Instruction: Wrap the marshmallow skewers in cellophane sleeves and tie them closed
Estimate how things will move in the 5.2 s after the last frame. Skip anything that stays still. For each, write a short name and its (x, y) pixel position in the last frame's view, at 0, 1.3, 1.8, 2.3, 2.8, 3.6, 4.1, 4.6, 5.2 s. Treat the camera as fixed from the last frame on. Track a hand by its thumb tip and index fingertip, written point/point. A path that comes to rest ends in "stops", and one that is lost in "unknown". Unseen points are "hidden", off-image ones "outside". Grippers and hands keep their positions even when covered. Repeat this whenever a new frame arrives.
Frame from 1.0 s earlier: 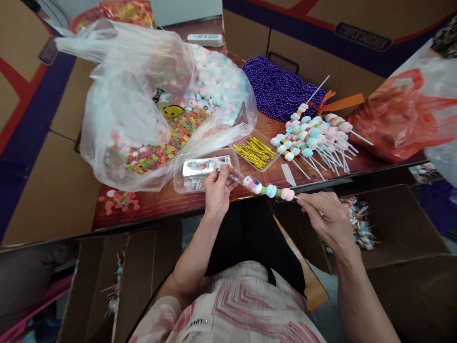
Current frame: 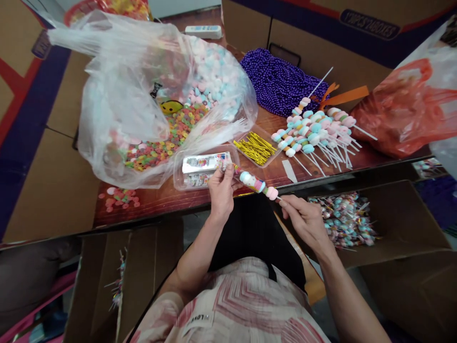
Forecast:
pastel marshmallow skewer with pink base: (259, 186) (236, 172) (217, 170) (213, 162) (221, 161) (221, 161) (233, 158) (253, 166) (271, 183)
printed cellophane sleeve: (244, 177) (236, 172) (216, 169) (212, 160) (221, 159) (221, 158) (233, 155) (255, 164) (272, 181)
gold twist tie: hidden hidden hidden hidden hidden (254, 142) (237, 171) (238, 178) (261, 199)
left hand: (235, 163)/(233, 169) (249, 183)/(250, 179) (233, 182)/(238, 178) (221, 177)/(219, 181) (223, 176)/(227, 174) (223, 174)/(225, 174) (234, 174)/(227, 176) (248, 180)/(242, 185) (263, 197)/(259, 197)
right hand: (282, 202)/(279, 213) (253, 200)/(252, 209) (235, 190)/(238, 203) (253, 147)/(252, 149) (253, 147)/(252, 149) (255, 140)/(255, 138) (248, 170)/(253, 168) (249, 185)/(252, 190) (266, 198)/(264, 197)

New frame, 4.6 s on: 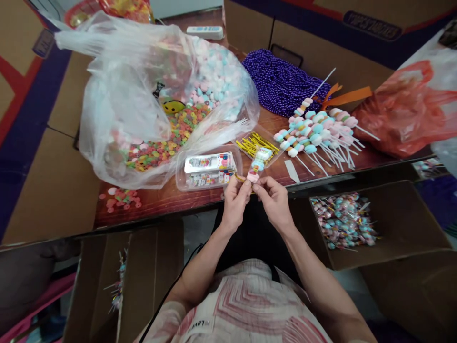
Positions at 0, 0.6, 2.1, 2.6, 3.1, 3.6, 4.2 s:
pastel marshmallow skewer with pink base: (258, 167) (275, 183) (305, 207) hidden hidden hidden hidden
printed cellophane sleeve: (259, 164) (276, 181) (304, 205) hidden hidden hidden hidden
gold twist tie: (242, 178) (266, 200) (309, 228) hidden hidden hidden hidden
printed cellophane sleeve: hidden hidden hidden hidden (217, 179) (249, 188) (253, 191)
left hand: (252, 180)/(246, 186) (268, 197)/(263, 197) (318, 228)/(313, 231) (231, 179)/(233, 179) (222, 179)/(226, 179) (250, 206)/(252, 205) (255, 186)/(250, 190)
right hand: (253, 185)/(256, 191) (270, 198)/(268, 197) (308, 235)/(304, 232) (312, 223)/(311, 221) (258, 202)/(256, 203) (256, 188)/(259, 195) (268, 187)/(269, 204)

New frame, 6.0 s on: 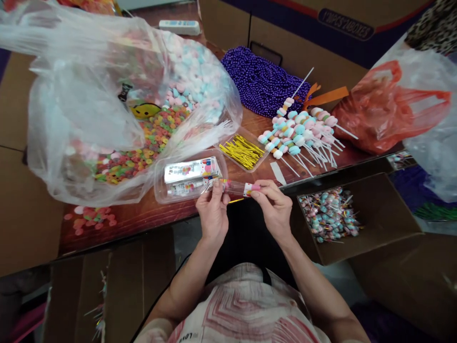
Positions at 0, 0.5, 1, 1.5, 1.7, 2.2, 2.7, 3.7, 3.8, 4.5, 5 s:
printed cellophane sleeve: (234, 188) (222, 182) (222, 179) (225, 183) (228, 189) (232, 192) (238, 196) (215, 186) (210, 186) (182, 174) (187, 174)
pastel marshmallow skewer with white base: hidden (282, 149) (274, 180) (261, 194) (257, 200) (250, 201) (244, 200) (215, 185) (210, 186) (182, 177) (187, 177)
left hand: (221, 179)/(219, 185) (207, 172)/(206, 180) (206, 170)/(206, 176) (209, 173)/(210, 179) (217, 179)/(216, 181) (216, 179)/(223, 183) (221, 182)/(226, 183) (229, 196)/(234, 195) (224, 196)/(231, 196) (190, 192)/(196, 195) (195, 193)/(198, 196)
right hand: (254, 191)/(249, 194) (283, 163)/(281, 163) (289, 199)/(286, 199) (289, 210)/(283, 210) (283, 212)/(277, 211) (272, 215)/(268, 218) (264, 215)/(262, 222) (239, 214)/(237, 222) (235, 212)/(234, 220) (247, 148)/(244, 149) (252, 146)/(250, 143)

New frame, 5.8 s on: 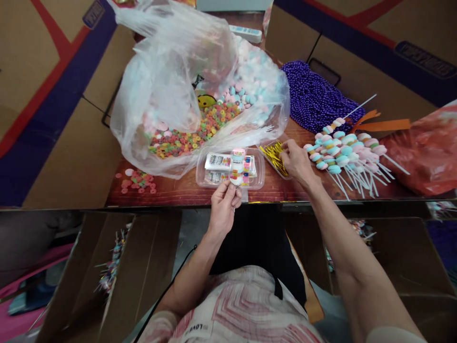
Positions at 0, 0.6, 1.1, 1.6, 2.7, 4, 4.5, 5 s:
printed cellophane sleeve: (237, 166) (237, 167) (237, 166) (235, 165) (254, 167) (271, 187) (271, 185) (290, 195)
pastel marshmallow skewer with white base: (237, 169) (237, 169) (237, 169) (235, 168) (253, 170) (269, 190) (270, 188) (289, 198)
gold twist tie: hidden hidden (284, 153) (289, 161) (251, 187) (260, 208) (268, 213) (282, 221)
left hand: (239, 185)/(236, 187) (239, 184)/(237, 188) (239, 183)/(237, 188) (237, 183)/(234, 184) (251, 186)/(243, 188) (262, 206)/(259, 202) (271, 207)/(263, 206) (276, 202)/(285, 210)
right hand: (283, 154)/(279, 149) (285, 153)/(278, 149) (286, 151)/(283, 151) (288, 149)/(284, 152) (257, 192)/(256, 196) (261, 205)/(260, 204) (272, 215)/(265, 210) (291, 216)/(288, 220)

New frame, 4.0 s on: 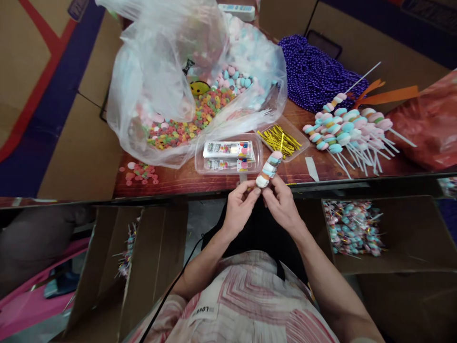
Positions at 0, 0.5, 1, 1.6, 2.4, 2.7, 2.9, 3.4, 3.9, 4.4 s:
printed cellophane sleeve: (269, 169) (269, 166) (289, 174) (319, 191) hidden hidden hidden hidden hidden hidden
pastel marshmallow skewer with white base: (268, 171) (268, 169) (288, 178) (318, 195) hidden hidden hidden hidden hidden hidden
gold twist tie: (260, 190) (268, 194) (282, 201) (310, 222) hidden hidden hidden hidden hidden hidden
printed cellophane sleeve: hidden hidden hidden hidden (235, 161) (241, 161) (253, 175) (262, 180) (261, 182) (262, 177)
left hand: (261, 187)/(259, 185) (269, 187)/(262, 188) (274, 181)/(284, 190) (324, 215)/(314, 214) (233, 164)/(231, 167) (240, 165)/(237, 169) (254, 176)/(250, 181) (263, 176)/(262, 175) (273, 175)/(265, 185) (263, 169)/(258, 176)
right hand: (261, 187)/(259, 186) (272, 196)/(264, 191) (291, 195)/(288, 199) (303, 226)/(298, 228) (290, 198)/(286, 197) (269, 187)/(269, 180) (261, 175)/(260, 177) (275, 176)/(274, 184) (277, 178)/(274, 187) (282, 175)/(281, 188)

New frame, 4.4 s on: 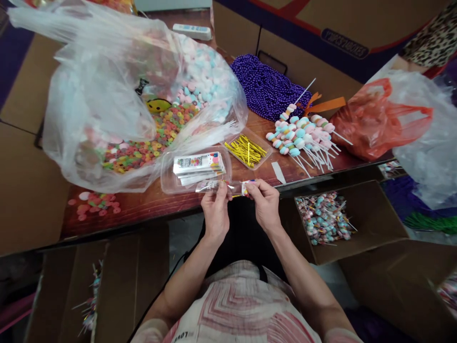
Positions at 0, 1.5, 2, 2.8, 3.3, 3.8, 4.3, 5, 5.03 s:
printed cellophane sleeve: (228, 188) (199, 171) (193, 182) (167, 186) (185, 189) (199, 193) (206, 197) (227, 193) (227, 192)
pastel marshmallow skewer with blue base: hidden (243, 170) (225, 185) (199, 193) (201, 199) (209, 202) (210, 203) (230, 199) (230, 198)
left hand: (226, 181)/(224, 187) (181, 167)/(182, 172) (176, 173)/(181, 176) (158, 180)/(172, 180) (177, 180)/(192, 182) (186, 177)/(200, 183) (212, 187)/(214, 194) (233, 199)/(238, 198) (227, 195)/(234, 194)
right hand: (247, 183)/(249, 195) (274, 183)/(270, 183) (256, 194)/(252, 194) (225, 214)/(225, 216) (223, 222)/(223, 233) (229, 224)/(226, 234) (227, 229)/(224, 237) (243, 225)/(238, 232) (244, 225)/(238, 232)

